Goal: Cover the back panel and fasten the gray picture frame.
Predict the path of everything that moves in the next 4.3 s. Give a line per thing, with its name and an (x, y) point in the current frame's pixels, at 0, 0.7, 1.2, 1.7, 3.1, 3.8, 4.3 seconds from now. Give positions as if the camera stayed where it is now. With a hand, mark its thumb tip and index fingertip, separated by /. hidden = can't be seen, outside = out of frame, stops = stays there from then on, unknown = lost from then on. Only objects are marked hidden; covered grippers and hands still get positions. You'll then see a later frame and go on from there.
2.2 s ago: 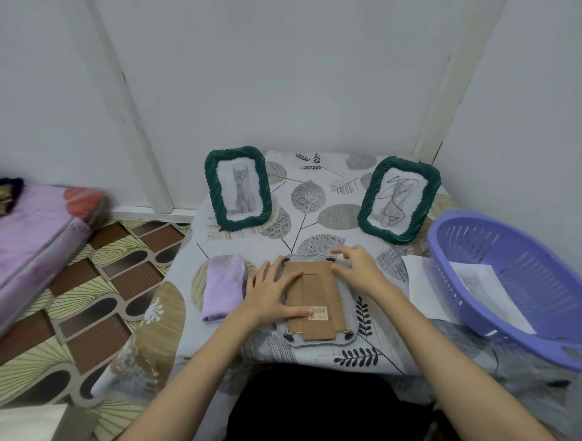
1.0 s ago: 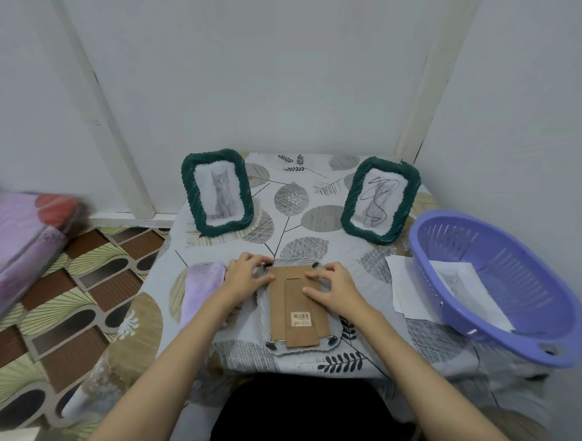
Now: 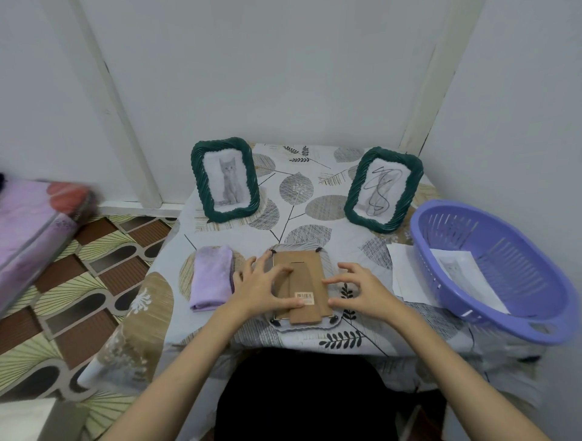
gray picture frame: (303, 287) (303, 287) (303, 287) (303, 287) (303, 287) (317, 263) (309, 284)
left hand: (303, 303)/(295, 269) (303, 304)/(294, 268) (304, 306)/(294, 269) (305, 303)/(295, 269) (284, 316)/(274, 275) (310, 266)/(311, 234) (312, 309)/(292, 272)
right hand: (326, 302)/(321, 281) (327, 322)/(324, 300) (326, 318)/(325, 308) (314, 317)/(308, 294) (312, 321)/(308, 295) (322, 238)/(329, 210) (341, 291)/(338, 269)

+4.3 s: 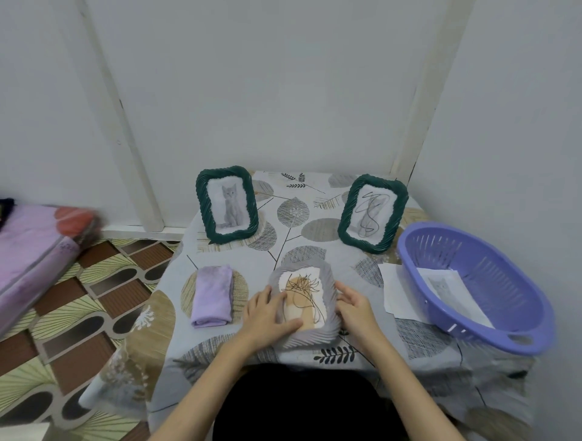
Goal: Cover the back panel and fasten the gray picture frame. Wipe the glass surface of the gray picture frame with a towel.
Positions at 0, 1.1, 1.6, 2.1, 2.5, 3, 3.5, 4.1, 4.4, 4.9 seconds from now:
light purple towel: (213, 296) (279, 278) (308, 289) (306, 294) (286, 298) (288, 289) (285, 292) (298, 287) (297, 287) (299, 292)
left hand: (306, 323)/(287, 289) (280, 290)/(278, 253) (281, 294)/(281, 272) (283, 329)/(275, 271) (280, 336)/(274, 272) stops
right hand: (334, 308)/(331, 286) (295, 269)/(289, 276) (322, 295)/(321, 295) (308, 306)/(310, 290) (280, 309)/(283, 291) (290, 298)/(289, 286) (285, 303)/(285, 286) (300, 295)/(298, 290) (291, 289)/(294, 277) (296, 293)/(297, 284)

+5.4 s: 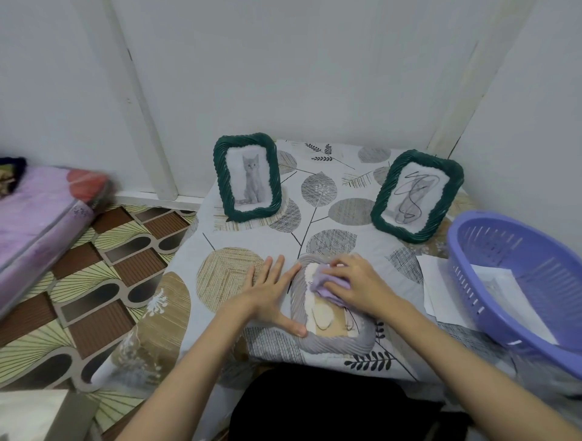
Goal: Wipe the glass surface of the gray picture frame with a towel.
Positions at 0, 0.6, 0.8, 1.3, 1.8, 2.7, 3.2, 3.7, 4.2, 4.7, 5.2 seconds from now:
light purple towel: (330, 285) (324, 308) (345, 316) (354, 318) (354, 305) (326, 308) (324, 310) (315, 293) (365, 335) (320, 331) (353, 301)
left hand: (305, 337)/(299, 261) (306, 336)/(300, 261) (309, 337)/(300, 259) (313, 348)/(303, 271) stops
right hand: (324, 283)/(320, 277) (314, 308)/(309, 303) (333, 316)/(328, 306) (345, 318)/(339, 308) (347, 314)/(346, 309) (317, 307)/(321, 307) (323, 309)/(321, 304) (305, 284)/(308, 282) (357, 327)/(356, 329) (313, 323)/(310, 328) (352, 289)/(348, 288)

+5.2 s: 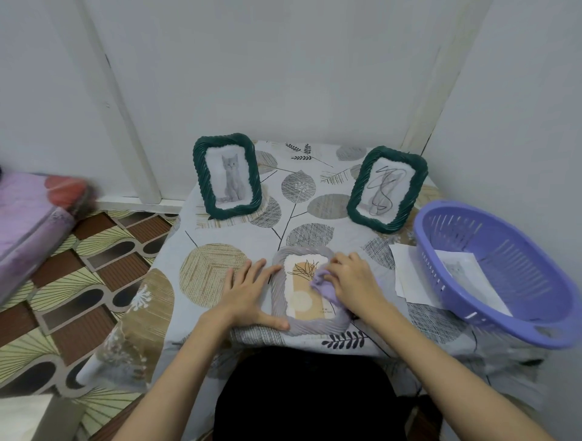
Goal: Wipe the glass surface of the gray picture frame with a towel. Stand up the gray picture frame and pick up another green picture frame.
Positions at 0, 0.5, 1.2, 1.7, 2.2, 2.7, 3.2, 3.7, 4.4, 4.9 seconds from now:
gray picture frame: (309, 291) (309, 291) (309, 291) (309, 291) (309, 291) (314, 286) (325, 253) (328, 245) (311, 171) (307, 173)
light purple towel: (326, 284) (341, 327) (321, 273) (266, 265) (212, 278) (206, 279) stops
left hand: (290, 328)/(280, 263) (290, 320)/(281, 264) (327, 276)/(319, 238) (262, 263)/(256, 242) (251, 274)/(232, 252) (290, 282)/(283, 257) (293, 247)/(283, 205) (291, 241)/(283, 199) (289, 171)/(288, 139) (286, 175)/(285, 146)
right hand: (328, 276)/(325, 276) (325, 303)/(323, 302) (329, 266)/(322, 261) (276, 273)/(283, 251) (308, 283)/(301, 268) (347, 282)/(355, 262) (355, 244)/(373, 223) (360, 209)/(373, 177) (335, 159)/(332, 133) (329, 162)/(328, 138)

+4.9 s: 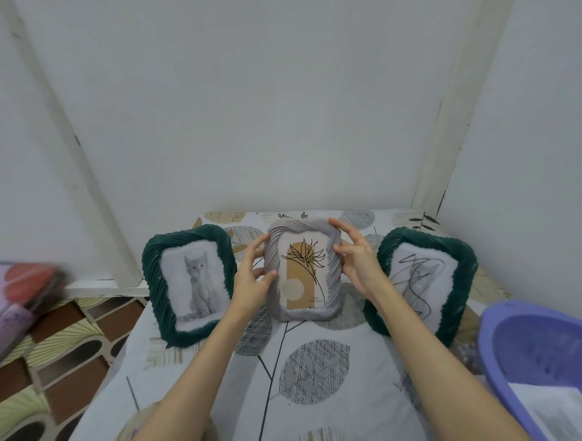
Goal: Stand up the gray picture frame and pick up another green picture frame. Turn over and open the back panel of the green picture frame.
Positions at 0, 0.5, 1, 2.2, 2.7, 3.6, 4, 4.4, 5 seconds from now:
green picture frame: (421, 287) (421, 287) (419, 289) outside outside outside outside stops
left hand: (275, 272)/(271, 235) (274, 271)/(269, 235) (358, 281)/(365, 257) (377, 436)/(354, 350) (296, 434)/(298, 366) outside/(273, 431) (288, 416)/(285, 378) (297, 413)/(296, 387) (300, 401)/(295, 396)
right hand: (333, 250)/(327, 220) (331, 252)/(327, 221) (448, 276)/(453, 240) outside/(426, 384) outside/(392, 430) outside (376, 422)/(364, 387) (359, 412)/(353, 385) (356, 402)/(353, 393)

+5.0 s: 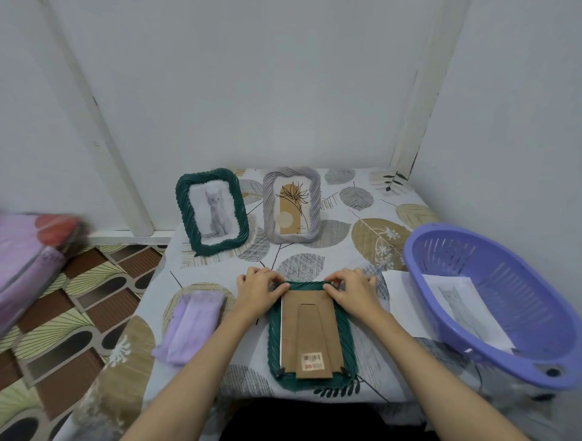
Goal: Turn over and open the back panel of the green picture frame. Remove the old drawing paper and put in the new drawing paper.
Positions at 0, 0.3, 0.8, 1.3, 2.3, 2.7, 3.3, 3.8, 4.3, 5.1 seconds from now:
brown cardboard back panel: (311, 332) (311, 332) (311, 332) (311, 332) (311, 332) (311, 332) (302, 329) (309, 319) (341, 304) (364, 324)
left hand: (288, 280)/(285, 281) (296, 310)/(289, 287) (298, 356)/(290, 319) (290, 378)/(283, 351) (291, 380)/(290, 360) (277, 331)/(276, 309) (268, 333)/(279, 313) (269, 329)/(278, 311) (327, 307)/(324, 277) (250, 313)/(261, 291)
right hand: (324, 281)/(324, 279) (322, 315)/(329, 291) (326, 375)/(330, 314) (336, 377)/(332, 347) (334, 376)/(332, 338) (303, 335)/(329, 328) (293, 332)/(325, 329) (309, 329)/(334, 315) (328, 337)/(356, 288) (348, 334)/(379, 305)

